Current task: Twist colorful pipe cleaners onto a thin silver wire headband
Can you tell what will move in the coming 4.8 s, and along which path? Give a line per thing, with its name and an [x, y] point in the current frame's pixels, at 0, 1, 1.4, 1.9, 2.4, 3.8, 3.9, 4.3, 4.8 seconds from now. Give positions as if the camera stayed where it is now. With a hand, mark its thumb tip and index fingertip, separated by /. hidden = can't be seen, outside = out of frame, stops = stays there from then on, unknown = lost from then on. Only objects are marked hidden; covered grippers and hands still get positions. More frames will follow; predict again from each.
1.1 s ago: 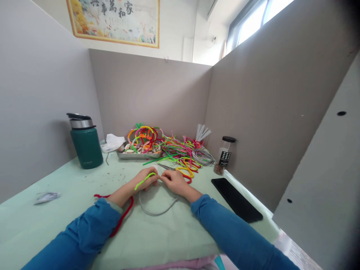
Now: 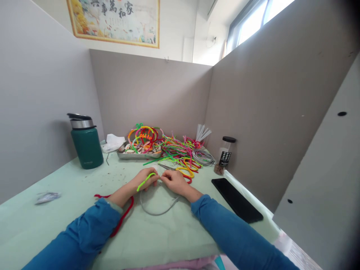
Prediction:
lime green pipe cleaner: [147, 178] [148, 178] [148, 178] [148, 178] [148, 178] [148, 169] [150, 168] stops
left hand: [161, 176]/[158, 179] [162, 177]/[158, 180] [161, 177]/[157, 180] [161, 177]/[157, 180] [161, 177]/[157, 180] [160, 170]/[155, 179] [159, 167]/[154, 178] [158, 166]/[158, 174] [161, 175]/[160, 175]

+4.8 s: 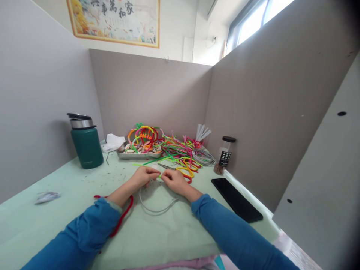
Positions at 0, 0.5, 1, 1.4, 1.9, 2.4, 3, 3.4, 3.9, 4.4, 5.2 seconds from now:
lime green pipe cleaner: [151, 169] [157, 179] [157, 179] [155, 175] [157, 179] stops
left hand: [161, 175]/[160, 174] [161, 175]/[159, 178] [160, 176]/[158, 180] [160, 175]/[158, 175] [159, 175]/[157, 179] stops

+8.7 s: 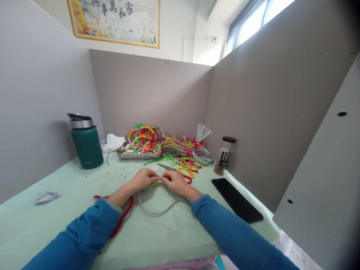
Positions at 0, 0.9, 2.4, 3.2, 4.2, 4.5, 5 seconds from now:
lime green pipe cleaner: [155, 184] [154, 185] [157, 183] [148, 180] [150, 173] stops

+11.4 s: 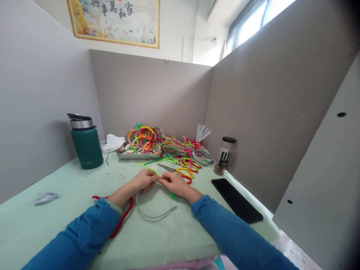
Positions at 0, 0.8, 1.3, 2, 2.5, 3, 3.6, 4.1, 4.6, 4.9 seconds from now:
left hand: [161, 177]/[154, 184] [161, 176]/[155, 183] [161, 172]/[156, 180] [159, 169]/[158, 177] [161, 173]/[156, 181] [160, 173]/[154, 180] [160, 171]/[160, 177] [162, 176]/[161, 179] [162, 176]/[160, 176] [162, 177]/[159, 179]

